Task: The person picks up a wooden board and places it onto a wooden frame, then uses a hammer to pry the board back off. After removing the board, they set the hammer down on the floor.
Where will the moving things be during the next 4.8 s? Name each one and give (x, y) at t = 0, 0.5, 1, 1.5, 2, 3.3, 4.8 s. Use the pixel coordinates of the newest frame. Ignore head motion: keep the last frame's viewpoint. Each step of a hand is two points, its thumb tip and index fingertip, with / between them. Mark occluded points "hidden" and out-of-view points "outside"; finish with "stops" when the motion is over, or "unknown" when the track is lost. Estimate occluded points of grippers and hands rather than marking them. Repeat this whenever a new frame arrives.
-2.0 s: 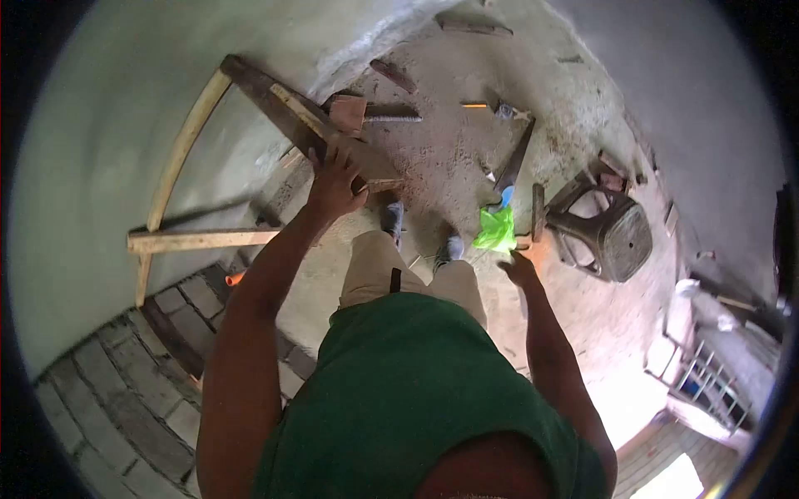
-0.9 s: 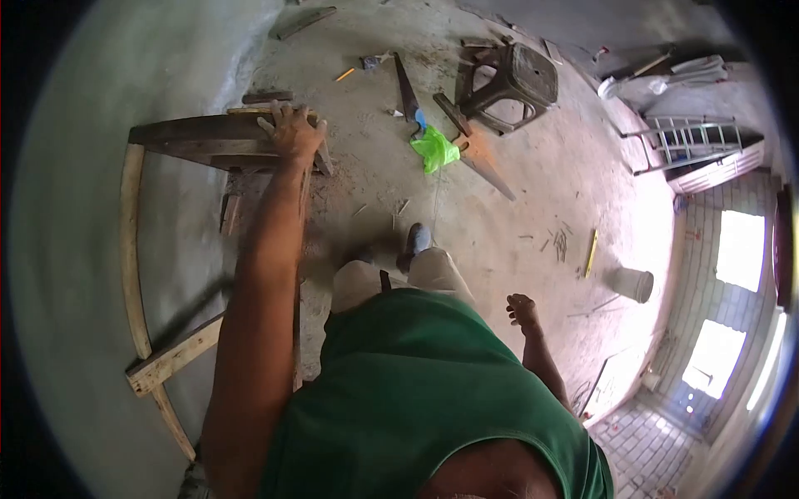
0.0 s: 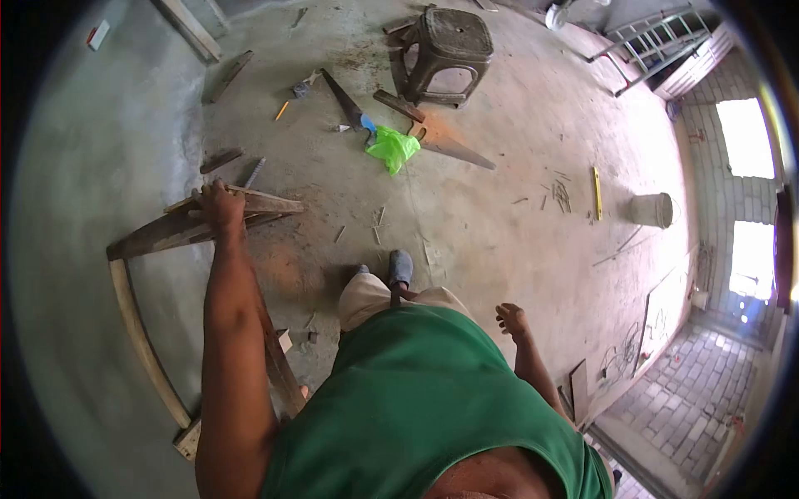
dark brown wooden board: (258, 201) (257, 202) (261, 200) (258, 202) (258, 205) (173, 216) (190, 199)
left hand: (234, 188)/(220, 181) (235, 187)/(219, 182) (234, 183)/(218, 181) (234, 183)/(217, 181) (233, 184)/(218, 184) (211, 195)/(195, 193) (461, 266)/(466, 265)
right hand: (498, 303)/(500, 302) (507, 289)/(507, 288) (505, 295)/(505, 295) (508, 290)/(508, 290) (504, 299)/(503, 299) (260, 168)/(263, 162) (199, 206)/(202, 198)

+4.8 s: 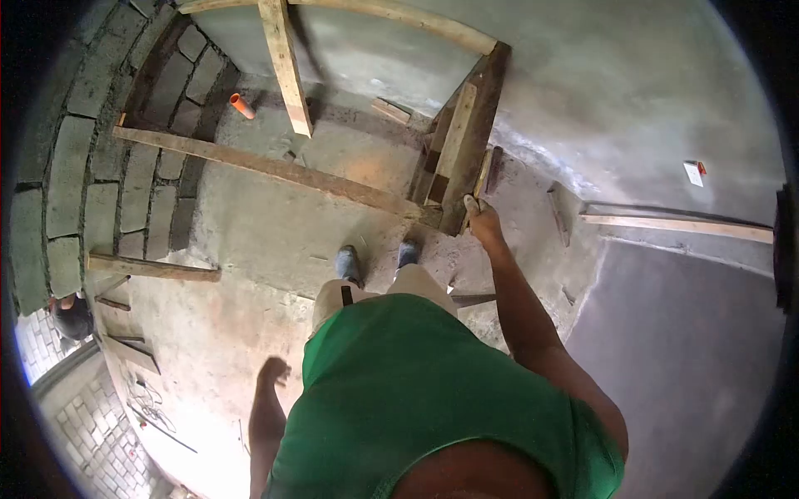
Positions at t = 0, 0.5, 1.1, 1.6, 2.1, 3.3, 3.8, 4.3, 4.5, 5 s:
dark brown wooden board: (478, 187) (483, 204) (486, 199) (462, 216) (429, 252) hidden hidden hidden hidden hidden
left hand: (290, 364)/(289, 366) (282, 312)/(278, 308) (419, 454)/(418, 436) (335, 390)/(331, 391) (362, 392)/(360, 388) (326, 435)/(331, 433) (284, 451)/(291, 449) (286, 458)/(290, 454) stops
right hand: (465, 196)/(470, 195) (483, 211)/(486, 204) (478, 210)/(476, 211) (464, 200)/(466, 199) (448, 227)/(458, 199) (241, 311)/(250, 301) (188, 350)/(191, 342) (176, 440)/(176, 433) (191, 452)/(189, 447) (199, 464)/(196, 460)

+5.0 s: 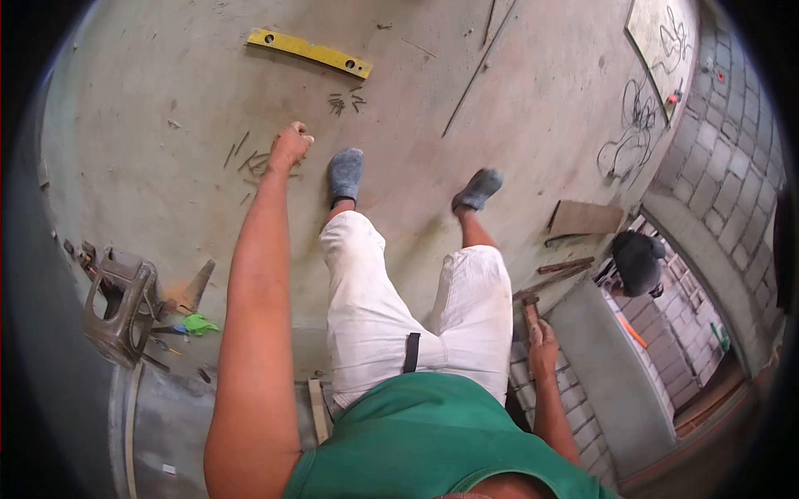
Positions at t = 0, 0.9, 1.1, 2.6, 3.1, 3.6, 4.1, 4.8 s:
bunch of short nails: (346, 100) (346, 100) (346, 100) (338, 104) (336, 98) (332, 95) (333, 98) (416, 265)
left hand: (310, 135)/(303, 125) (359, 95)/(354, 102) (361, 96)/(359, 101) (359, 92)/(356, 95) (351, 95)/(352, 95) (330, 92)/(328, 91) (333, 97)/(332, 100) (424, 244)/(433, 227)
right hand: (532, 326)/(534, 321) (562, 172)/(563, 158) (562, 171)/(563, 158) (559, 171)/(562, 165) (559, 174)/(563, 167) (556, 177)/(562, 170) (556, 179)/(560, 172) (587, 219)/(581, 203)

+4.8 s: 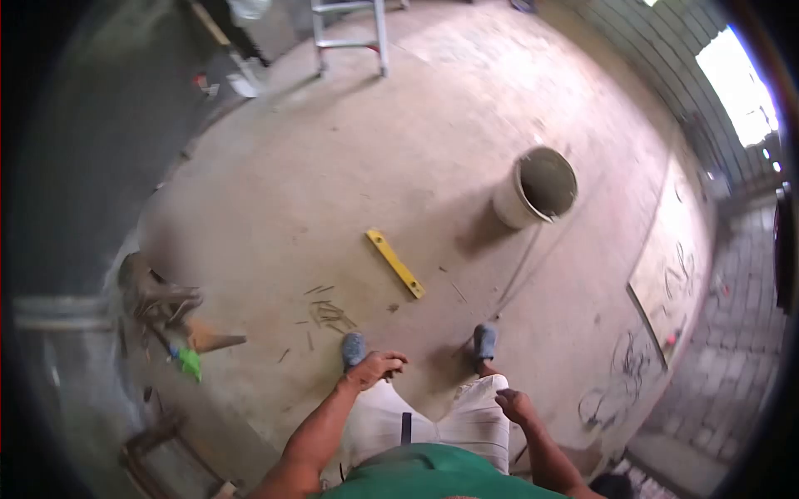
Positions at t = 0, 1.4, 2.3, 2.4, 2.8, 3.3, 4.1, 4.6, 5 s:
dark brown wooden board: hidden (154, 424) (154, 424) (154, 424) (154, 424) (154, 424) (155, 444) (147, 434) (149, 436)
bunch of short nails: (392, 368) outside outside (193, 494) hidden hidden hidden hidden hidden
left hand: (399, 357)/(407, 356) outside (194, 498)/(194, 495) (186, 492)/(186, 490) (146, 485)/(147, 484) (118, 478)/(121, 478) (121, 448)/(120, 450) (115, 434)/(116, 436) (118, 440)/(119, 441)
right hand: (498, 396)/(500, 390) outside (181, 399)/(183, 392) (167, 406)/(171, 401) (164, 402)/(167, 401) (133, 407)/(137, 405) (141, 387)/(144, 385) (158, 398)/(157, 390) (163, 408)/(165, 403)

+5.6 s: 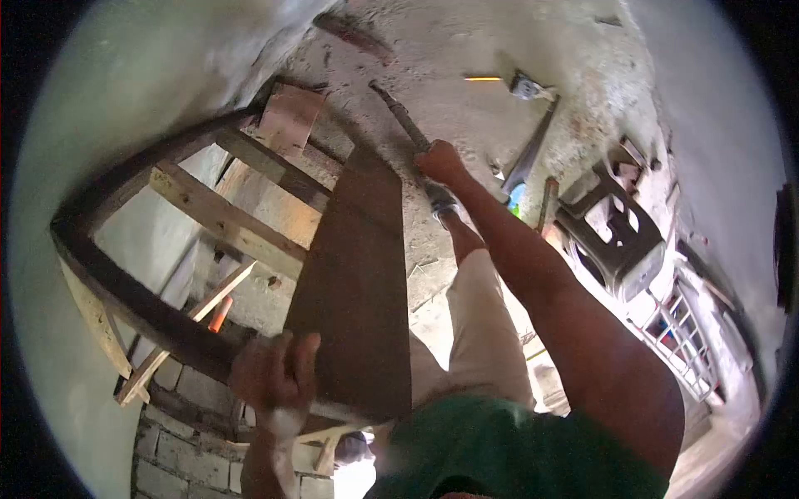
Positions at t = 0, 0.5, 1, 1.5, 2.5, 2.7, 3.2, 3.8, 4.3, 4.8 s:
dark brown wooden board: (353, 281) (350, 280) (324, 249) (326, 263) (324, 271) (334, 280) (335, 288) (338, 292) (347, 300) (346, 304)
claw hammer: (406, 122) (512, 294) (479, 304) (419, 308) (422, 309) (422, 308) (446, 318) (472, 342) (441, 372) (462, 392)
left hand: (311, 335)/(291, 335) (321, 342)/(302, 326) (287, 268)/(267, 258) (309, 288)/(294, 271) (296, 279)/(268, 268) (309, 287)/(278, 285) (303, 288)/(285, 277) (300, 279)/(270, 272) (305, 283)/(277, 265) (362, 460)/(367, 457)
right hand: (419, 155)/(429, 158) (507, 338)/(511, 329) (489, 344)/(489, 334) (441, 349)/(443, 338) (452, 349)/(455, 339) (452, 349)/(455, 338) (468, 365)/(472, 356) (487, 396)/(488, 384) (472, 410)/(474, 399) (483, 427)/(487, 416)

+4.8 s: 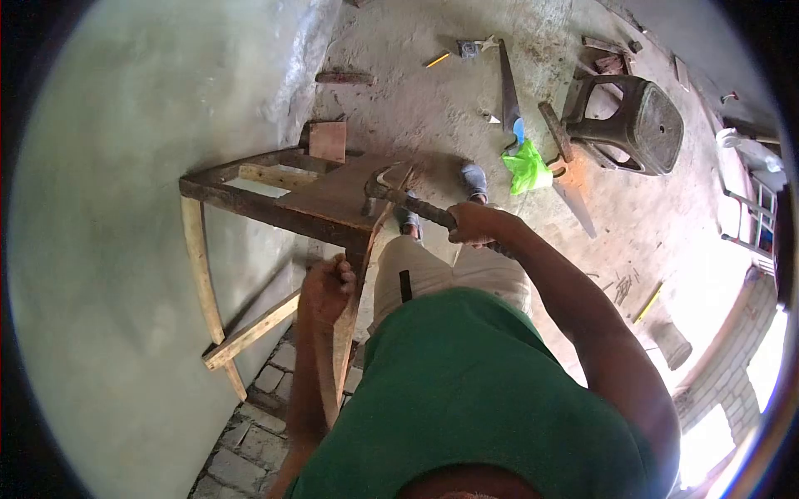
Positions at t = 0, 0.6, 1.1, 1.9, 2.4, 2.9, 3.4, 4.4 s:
claw hammer: (426, 210) (425, 215) (426, 219) (429, 222) (430, 219) (439, 181) (435, 197) (450, 148)
left hand: (331, 254)/(339, 256) (333, 222)/(344, 219) (334, 219)/(336, 220) (345, 212)/(354, 209) (372, 211)/(361, 210) (374, 207)/(363, 206) (372, 210)/(363, 209) (344, 189)/(347, 193)
right hand: (454, 236)/(459, 229) (453, 243)/(458, 236) (452, 248)/(458, 241) (451, 251)/(456, 244) (447, 246)/(452, 240) (452, 207)/(462, 194) (455, 220)/(464, 205) (458, 185)/(470, 173)

